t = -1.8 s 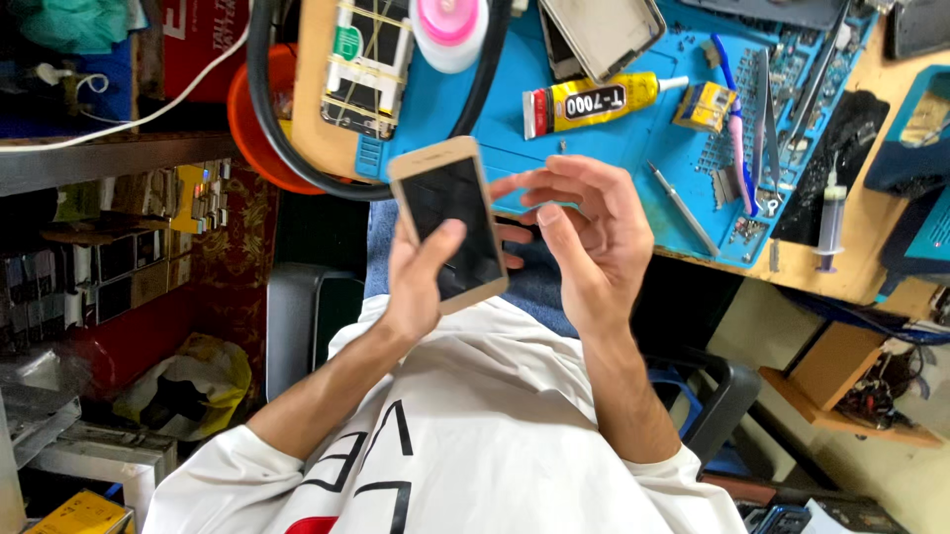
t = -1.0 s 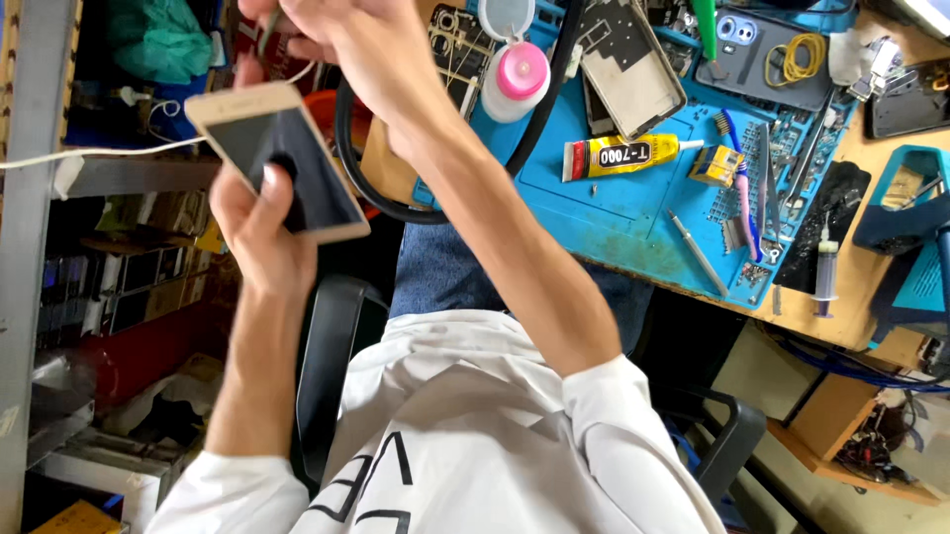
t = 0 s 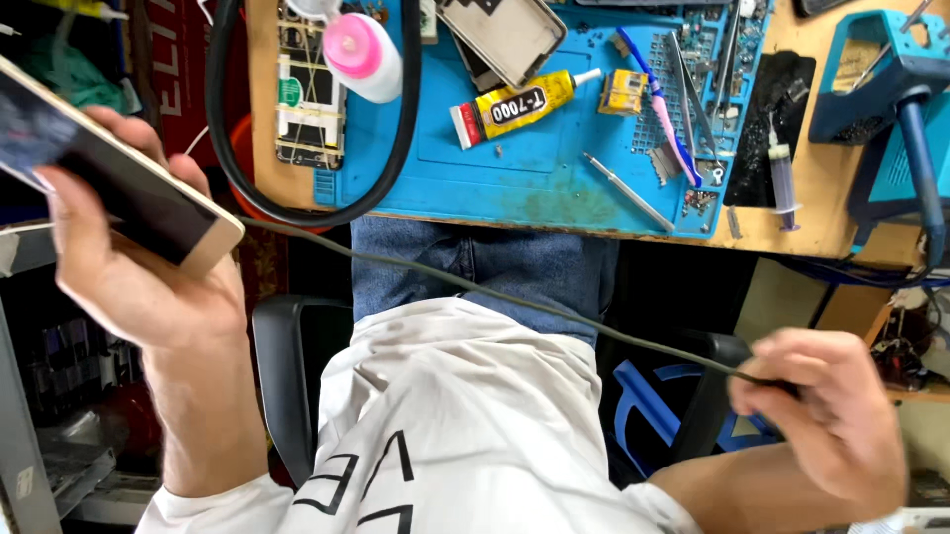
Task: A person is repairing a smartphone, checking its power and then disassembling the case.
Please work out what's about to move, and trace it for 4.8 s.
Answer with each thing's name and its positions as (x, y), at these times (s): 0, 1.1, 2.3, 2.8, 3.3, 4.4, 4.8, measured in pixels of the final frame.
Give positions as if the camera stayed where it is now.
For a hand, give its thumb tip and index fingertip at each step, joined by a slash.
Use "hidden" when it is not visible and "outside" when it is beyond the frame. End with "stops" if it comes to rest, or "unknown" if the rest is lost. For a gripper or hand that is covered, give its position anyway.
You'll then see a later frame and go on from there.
gold smartphone: (111, 171) (473, 189) (485, 181) (476, 170) (483, 161) (497, 165) (495, 165)
dark charging cable: (475, 288) (378, 217) (415, 217) (401, 216) (379, 220) (348, 232) (347, 231)
left hand: (43, 172)/(76, 110) (462, 205)/(457, 185) (478, 196)/(485, 178) (478, 191)/(468, 166) (484, 188)/(472, 163) (461, 175)/(483, 151) (459, 175)/(480, 149)
right hand: (748, 392)/(753, 349) (565, 242)/(550, 229) (572, 226)/(557, 240) (561, 218)/(548, 236) (553, 219)/(541, 228) (549, 212)/(542, 190) (557, 210)/(544, 191)

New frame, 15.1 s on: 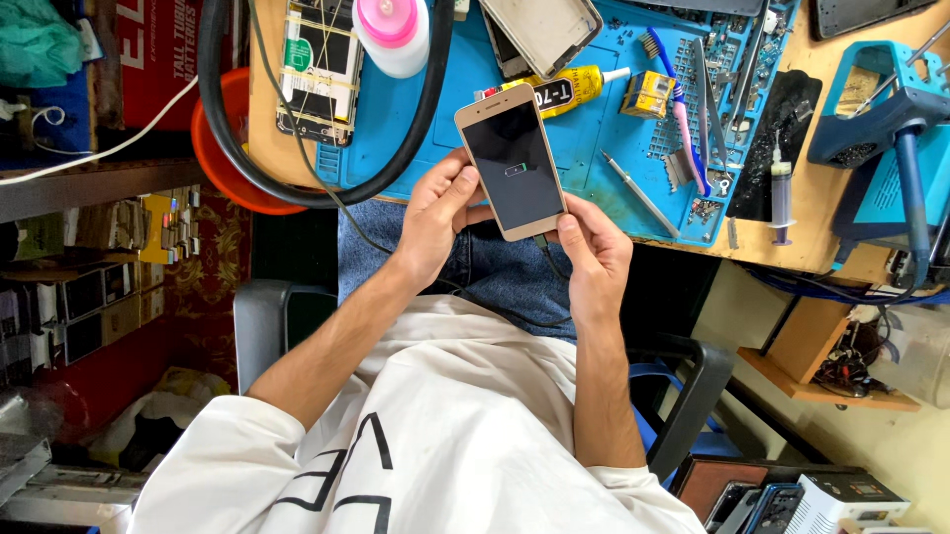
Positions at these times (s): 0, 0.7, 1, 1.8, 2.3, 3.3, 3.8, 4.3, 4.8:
gold smartphone: (511, 163) (490, 178) stops
left hand: (475, 171)/(495, 141) (509, 176)/(492, 150) stops
right hand: (565, 216)/(556, 195) (529, 197)/(523, 182) (527, 183)/(523, 180) stops

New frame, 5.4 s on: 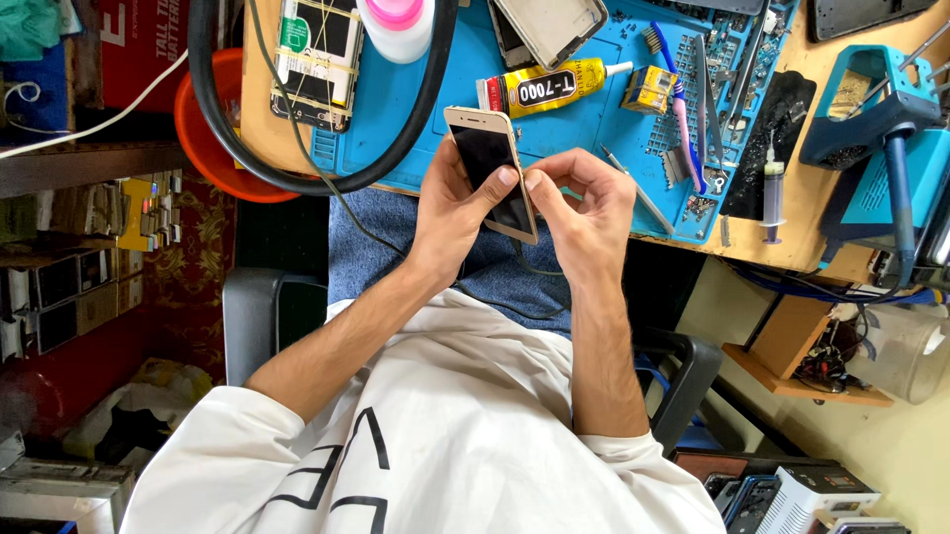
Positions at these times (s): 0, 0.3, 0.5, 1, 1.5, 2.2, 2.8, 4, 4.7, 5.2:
gold smartphone: (491, 174) (491, 174) (491, 174) (492, 173) (490, 170) (489, 153) (473, 169) (455, 221) (470, 233) (479, 231)
dark charging cable: (352, 215) (352, 215) (352, 215) (352, 215) (352, 215) (358, 211) (364, 210) (381, 200) stops
phone back cover: (551, 19) (551, 19) (551, 19) (551, 19) (551, 19) (551, 19) (551, 19) (540, 183) (572, 195) (634, 184)
small SIM card tray: hidden hidden hidden hidden hidden hidden hidden (526, 156) (552, 158) (540, 151)
left hand: (516, 169)/(495, 135) (516, 169)/(495, 136) (516, 168)/(496, 138) (519, 168)/(498, 137) (515, 164)/(494, 136) (464, 158)/(456, 124) (447, 161)/(453, 134) (443, 151)/(515, 140) (466, 162)/(527, 155) (492, 158)/(527, 149)
right hand: (527, 171)/(526, 170) (526, 170)/(525, 170) (527, 171)/(526, 170) (527, 171)/(526, 170) (527, 171)/(524, 168) (536, 218)/(539, 223) (589, 172)/(582, 156) (563, 209)/(600, 156) (563, 201)/(568, 158) (627, 183)/(699, 136)

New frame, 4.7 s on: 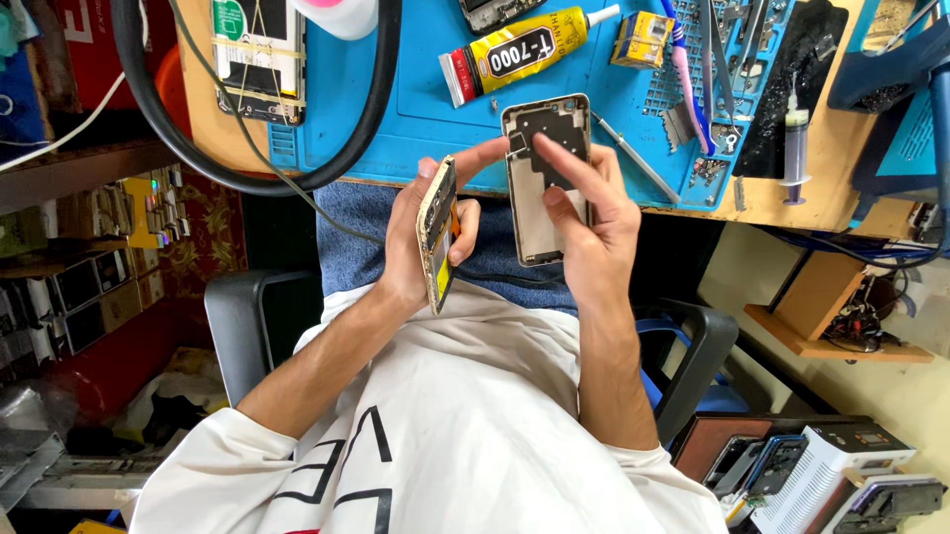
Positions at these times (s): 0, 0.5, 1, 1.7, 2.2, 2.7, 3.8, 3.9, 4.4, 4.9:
gold smartphone: (436, 233) (444, 231) (480, 227) (475, 239) (470, 249) (486, 261) (556, 198) (566, 196) (539, 210) (564, 210)
phone back cover: (549, 179) (618, 162) (608, 162) (524, 210) (527, 211) (520, 163) (470, 127) (467, 134) (459, 180) (443, 181)
small SIM card tray: (517, 144) (499, 138) (494, 125) stops
left hand: (421, 156)/(495, 137) (446, 152)/(495, 130) (493, 162)/(459, 85) (477, 196)/(510, 180) (468, 227)/(511, 202) (504, 211)/(529, 196) (424, 174)/(467, 142) (418, 184)/(467, 148) (473, 233)/(414, 172) (437, 219)/(429, 116)
right hand: (540, 187)/(538, 139) (608, 163)/(692, 99) (606, 167)/(680, 110) (544, 196)/(525, 160) (538, 168)/(526, 191) (556, 161)/(592, 97) (572, 205)/(567, 213) (588, 202)/(579, 215) (563, 212)/(556, 218) (580, 218)/(560, 192)

